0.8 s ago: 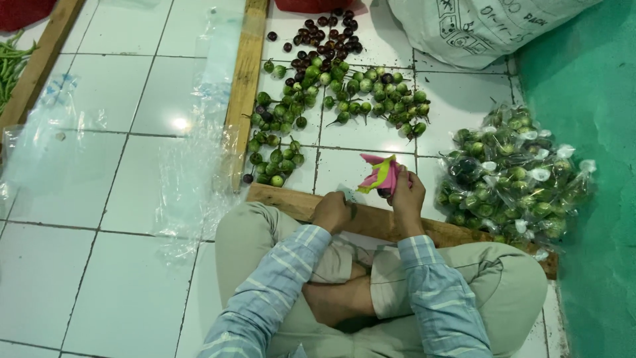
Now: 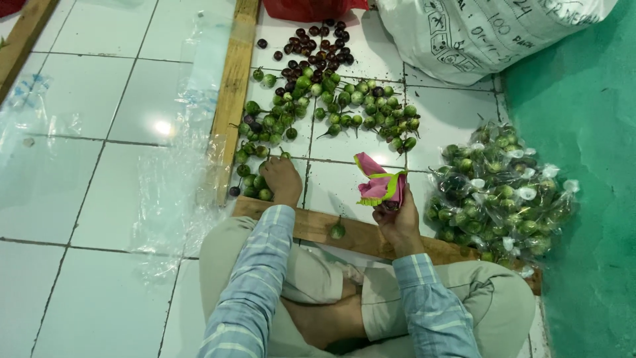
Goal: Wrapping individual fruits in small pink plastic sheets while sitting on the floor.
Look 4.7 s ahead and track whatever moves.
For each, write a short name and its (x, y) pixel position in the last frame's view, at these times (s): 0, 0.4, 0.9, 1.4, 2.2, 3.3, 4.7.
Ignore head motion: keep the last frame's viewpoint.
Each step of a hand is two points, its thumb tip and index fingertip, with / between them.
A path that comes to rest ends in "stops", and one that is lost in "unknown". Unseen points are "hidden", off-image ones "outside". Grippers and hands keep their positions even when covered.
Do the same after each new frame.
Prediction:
pink sheet with yellow-green edge: (382, 184) (382, 181) (364, 198) (369, 191) (361, 196) (386, 188) (366, 208)
small round green eggplant: (338, 232) (338, 232) (338, 232) (338, 232) (338, 232) (338, 232) (352, 229)
small round green eggplant: (284, 157) (304, 168) (350, 194) (347, 199) (347, 204) (327, 229) hidden
left hand: (289, 169)/(284, 168) (310, 172)/(304, 173) (357, 189)/(356, 186) (361, 207)/(355, 192) (357, 194)/(357, 196) (329, 224)/(323, 221) (347, 235)/(333, 223)
right hand: (407, 180)/(388, 192) (413, 179)/(388, 188) (346, 198)/(353, 198) (355, 196)/(360, 202) (347, 201)/(355, 197) (384, 186)/(383, 197) (359, 215)/(364, 220)

